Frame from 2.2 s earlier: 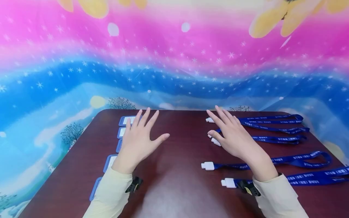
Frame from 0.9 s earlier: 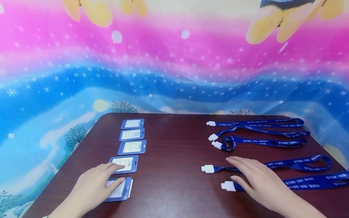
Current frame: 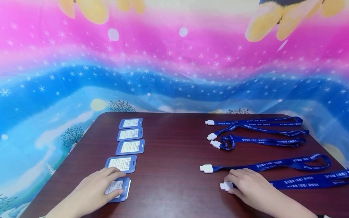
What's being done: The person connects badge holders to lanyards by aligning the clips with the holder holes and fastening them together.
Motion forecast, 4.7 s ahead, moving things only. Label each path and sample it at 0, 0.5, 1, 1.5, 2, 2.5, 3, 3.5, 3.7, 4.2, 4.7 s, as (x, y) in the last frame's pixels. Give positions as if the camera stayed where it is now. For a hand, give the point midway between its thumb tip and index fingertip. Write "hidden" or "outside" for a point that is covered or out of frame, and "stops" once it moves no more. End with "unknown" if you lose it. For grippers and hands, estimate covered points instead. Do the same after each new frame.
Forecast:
blue badge holder: (113, 190) (114, 189) (117, 188) (121, 188) (126, 187) (131, 186) (135, 185) stops
blue lanyard with white clip: (299, 182) (298, 182) (296, 182) (290, 182) (284, 181) (273, 181) (259, 181) (246, 181) (241, 181) (233, 180) (228, 179)
left hand: (126, 186) (124, 193) (128, 191) (131, 190) (136, 189) (140, 188) stops
right hand: (228, 189) (228, 189) (227, 189) (220, 189) (214, 189) (204, 189) (192, 190) (178, 188) (174, 187) (167, 185) (161, 183)

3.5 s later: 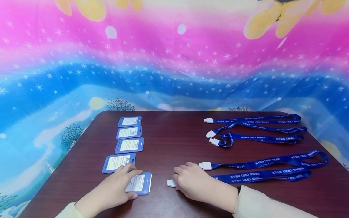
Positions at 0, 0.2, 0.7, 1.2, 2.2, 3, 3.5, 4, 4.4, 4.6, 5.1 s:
blue lanyard with white clip: (244, 178) (239, 178) (231, 177) (226, 177) (224, 176) stops
right hand: (177, 185) (173, 185) (166, 183) (160, 181) (160, 181) (159, 179) (159, 179) (158, 180) (158, 181) stops

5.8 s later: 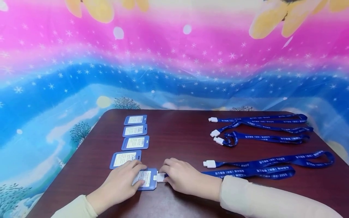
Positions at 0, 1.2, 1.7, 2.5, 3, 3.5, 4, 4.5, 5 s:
blue badge holder: (125, 159) (125, 159) (126, 159) (127, 159) (127, 159) (134, 159) (141, 158) stops
left hand: (147, 176) (141, 169) (140, 168) (131, 158) (134, 160) (141, 159) (148, 160) stops
right hand: (164, 178) (206, 165) (210, 166) (211, 167) (210, 167) (210, 167) (211, 167) (211, 167) (205, 164)

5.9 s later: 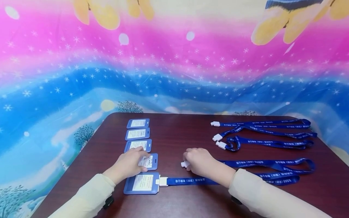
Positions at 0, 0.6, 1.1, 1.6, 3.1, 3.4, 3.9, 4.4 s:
blue lanyard with white clip: (251, 163) (236, 162) (227, 161) (224, 161) stops
right hand: (187, 167) (174, 164) (165, 164) (161, 163) (161, 163) (164, 157) (186, 151) (209, 148)

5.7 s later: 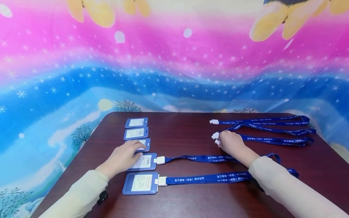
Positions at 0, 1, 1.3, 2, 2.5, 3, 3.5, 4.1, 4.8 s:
blue badge holder: (137, 145) (139, 145) (142, 145) (145, 146) stops
blue lanyard with white clip: (265, 140) (265, 140) (266, 141) (265, 140) (265, 140) (260, 140) (247, 139) (226, 140) (211, 140)
left hand: (145, 153) (147, 146) (151, 145) stops
right hand: (222, 144) (221, 145) (221, 145) (221, 144) (221, 144) (212, 145) (197, 144) (177, 145) (162, 145)

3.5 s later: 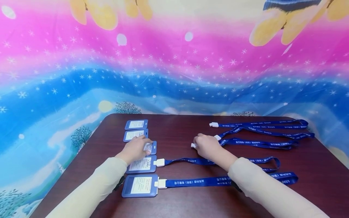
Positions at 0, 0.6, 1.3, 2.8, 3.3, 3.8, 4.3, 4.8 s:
blue lanyard with white clip: (247, 142) (226, 143) (211, 142) stops
right hand: (197, 146) (177, 147) (161, 147) (159, 147) (159, 147) (159, 147) (160, 149) (174, 143)

